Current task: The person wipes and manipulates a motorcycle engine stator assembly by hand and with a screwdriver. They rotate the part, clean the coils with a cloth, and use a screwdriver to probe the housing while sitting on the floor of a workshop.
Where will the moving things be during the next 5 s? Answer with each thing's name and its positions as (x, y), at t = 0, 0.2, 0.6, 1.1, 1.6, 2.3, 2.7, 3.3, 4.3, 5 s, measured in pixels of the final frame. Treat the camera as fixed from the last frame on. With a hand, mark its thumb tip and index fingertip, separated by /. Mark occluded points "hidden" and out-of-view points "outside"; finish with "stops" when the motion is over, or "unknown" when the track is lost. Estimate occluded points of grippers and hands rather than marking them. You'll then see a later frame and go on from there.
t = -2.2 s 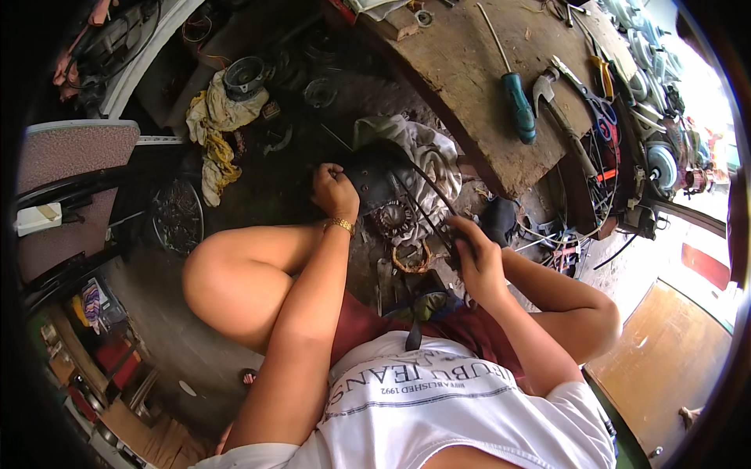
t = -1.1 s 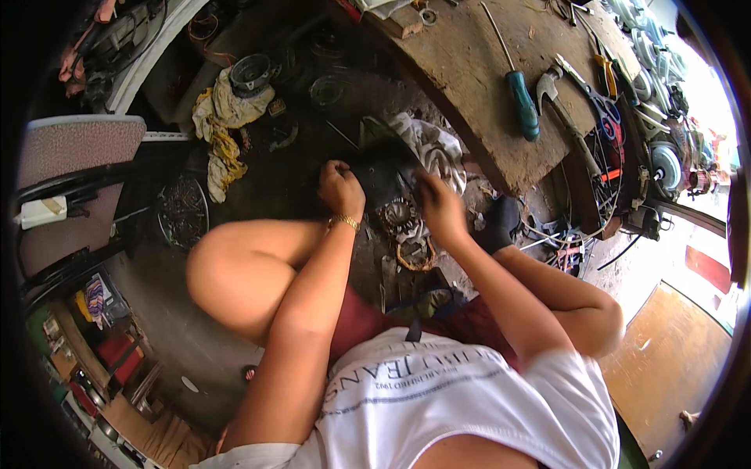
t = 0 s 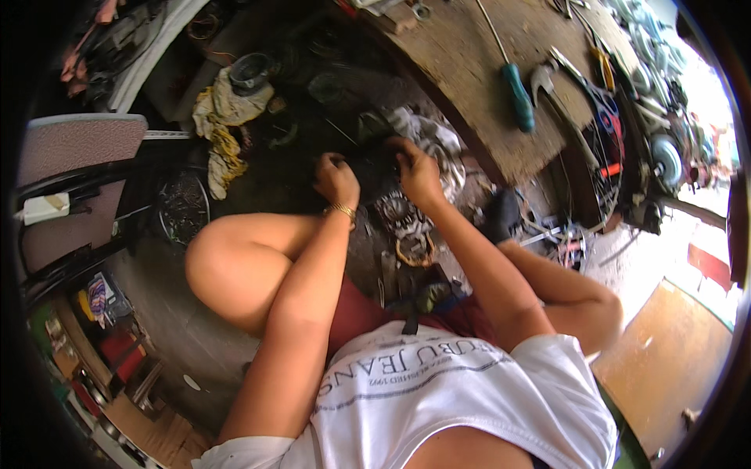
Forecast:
hacksaw: (373, 120) (417, 191) (388, 152) (404, 176) (410, 184) (374, 114) (433, 165) (450, 174) hidden (396, 300)
left hand: (341, 168)/(342, 163) (337, 170)/(337, 165) (342, 173)/(341, 164) (338, 171)/(339, 164) (339, 169)/(339, 164) (344, 163)/(340, 156) (341, 160)/(328, 144) (465, 371)/(475, 363) (428, 279)/(439, 256) (387, 283)/(397, 277)
right hand: (401, 165)/(395, 152) (452, 233)/(443, 218) (422, 192)/(416, 179) (433, 212)/(425, 199) (439, 225)/(431, 210) (399, 164)/(392, 147) (460, 202)/(466, 172) (465, 217)/(467, 193) (346, 189)/(329, 163) (332, 262)/(320, 240)

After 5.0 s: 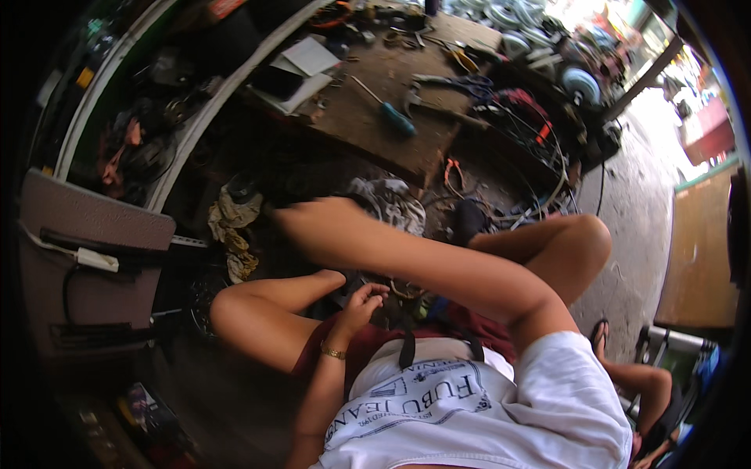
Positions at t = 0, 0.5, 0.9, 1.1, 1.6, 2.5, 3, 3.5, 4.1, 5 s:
hacksaw: (393, 311) (406, 248) (386, 259) (401, 251) (417, 188) (355, 198) (366, 211) (371, 211) (345, 185) (365, 209)
left hand: (380, 297)/(387, 290) (290, 208)/(289, 200) (316, 216)/(309, 220) (312, 221)/(316, 221) (311, 229)/(316, 225) (318, 223)/(323, 221) (322, 229)/(323, 224) (325, 230)/(327, 223) (331, 223)/(335, 216) (327, 227)/(330, 222)
right hand: (303, 242)/(294, 231) (450, 252)/(442, 237) (436, 268)/(421, 253) (446, 261)/(431, 246) (471, 213)/(456, 190) (392, 217)/(380, 196) (410, 234)/(389, 208) (409, 231)/(396, 210) (376, 209)/(365, 192) (399, 229)/(388, 212)

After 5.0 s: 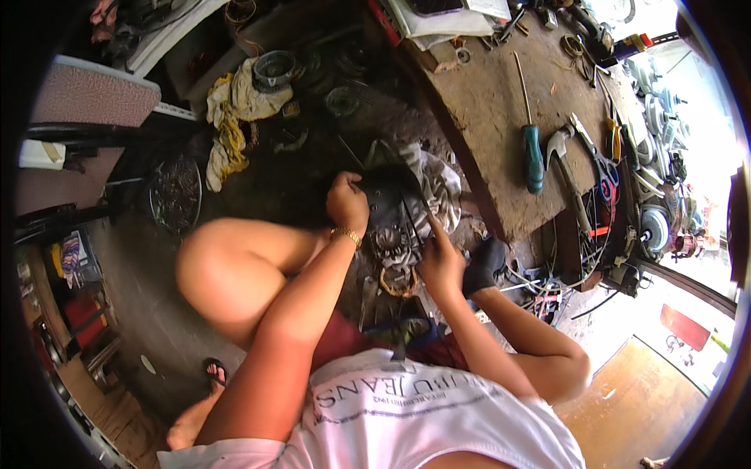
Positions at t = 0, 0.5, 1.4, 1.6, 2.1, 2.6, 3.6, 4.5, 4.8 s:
hacksaw: (408, 197) (404, 182) (380, 126) (380, 126) (386, 123) (380, 133) (423, 228) (407, 185) (430, 237)
left hand: (348, 180)/(355, 175) (352, 181)/(359, 177) (345, 166)/(343, 159) (350, 168)/(353, 162) (352, 174)/(356, 167) (346, 172)/(350, 167) (343, 181)/(345, 175) (348, 178)/(352, 171) (344, 179)/(346, 172)
right hand: (432, 245)/(432, 219) (426, 227)/(430, 203) (406, 172)/(408, 151) (409, 169)/(409, 150) (410, 173)/(412, 158) (401, 180)/(402, 163) (437, 272)/(428, 258) (423, 221)/(421, 209) (440, 279)/(439, 265)

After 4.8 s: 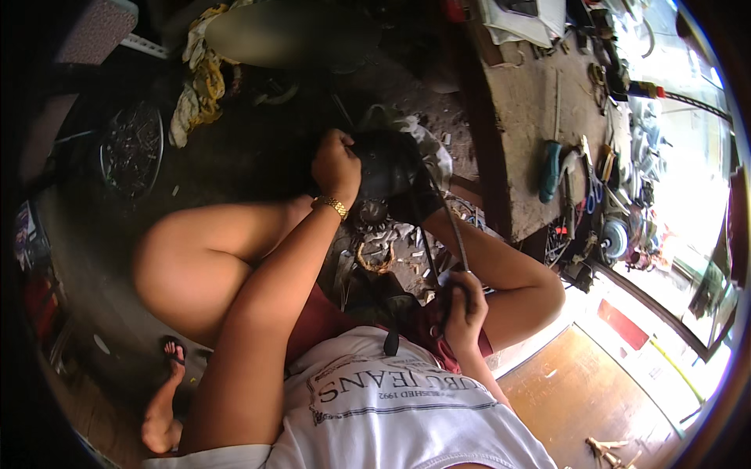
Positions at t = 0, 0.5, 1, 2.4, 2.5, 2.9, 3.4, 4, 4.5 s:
hacksaw: (437, 225) (414, 166) (409, 110) (434, 229) (413, 142) (420, 165) (416, 137) (408, 110) (417, 111)
black cylindrical motor housing: (383, 165) (386, 166) (388, 162) (383, 164) (388, 164) (387, 165) (391, 163) (378, 161) (373, 149)
left hand: (343, 146)/(346, 139) (351, 145)/(355, 137) (350, 145)/(353, 139) (343, 145)/(348, 139) (349, 145)/(353, 138) (348, 144)/(354, 138) (351, 139)/(355, 132) (341, 136)/(343, 128) (340, 127)/(340, 117)
right hand: (444, 268)/(443, 254) (429, 215)/(426, 202) (418, 179)/(415, 169) (439, 260)/(436, 250) (427, 195)/(427, 184) (431, 213)/(432, 200) (423, 194)/(423, 182) (405, 146)/(417, 121) (420, 167)/(426, 141)

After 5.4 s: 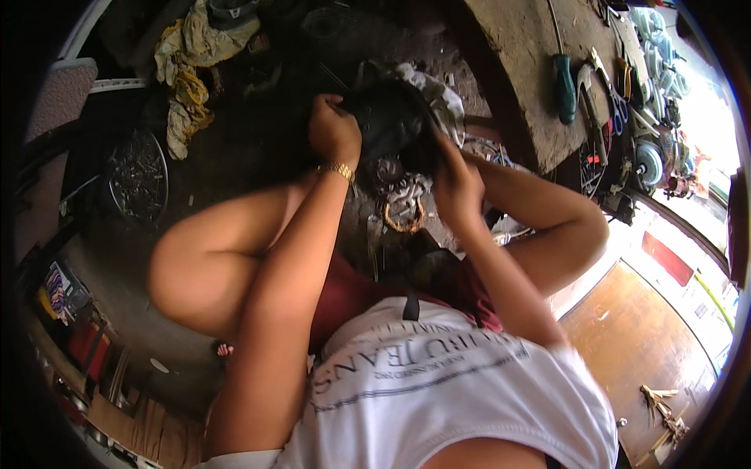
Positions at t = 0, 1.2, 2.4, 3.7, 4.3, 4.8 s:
hacksaw: (417, 111) (443, 177) (423, 121) (403, 94) (443, 176) (441, 168)
right hand: (448, 156)/(443, 124) (463, 220)/(460, 192) (453, 177)/(446, 148) (437, 147)/(432, 119) (463, 221)/(459, 197) (466, 214)/(457, 186)

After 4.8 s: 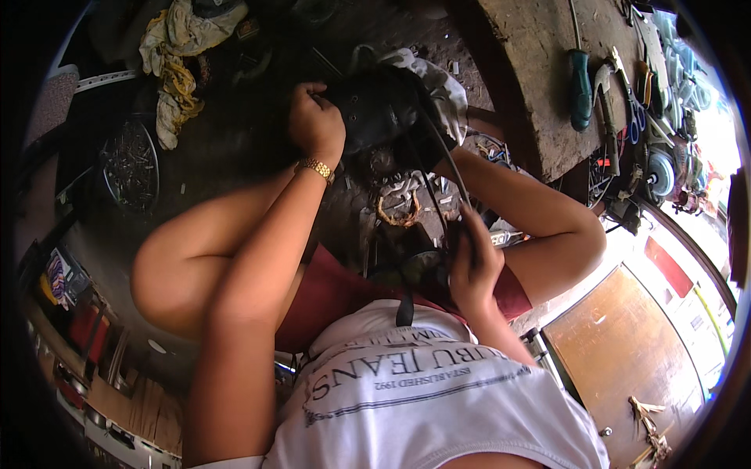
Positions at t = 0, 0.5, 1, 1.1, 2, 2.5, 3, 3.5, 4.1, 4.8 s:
hacksaw: (435, 168) (422, 120) (401, 77) (384, 39) (426, 114) (408, 99) (436, 142) (435, 154) (402, 81) (434, 155)
left hand: (315, 95)/(317, 85) (325, 94)/(327, 84) (322, 95)/(326, 84) (320, 97)/(321, 86) (312, 90)/(314, 76) (314, 90)/(315, 77) (317, 92)/(317, 82) (317, 94)/(319, 86) (329, 89)/(332, 82) (316, 92)/(318, 83)
right hand: (459, 219)/(451, 190) (443, 169)/(439, 138) (428, 141)/(422, 111) (411, 104)/(418, 73) (440, 168)/(448, 140) (431, 170)/(438, 136) (467, 210)/(463, 173) (458, 207)/(452, 173) (434, 139)/(428, 107) (461, 216)/(454, 189)

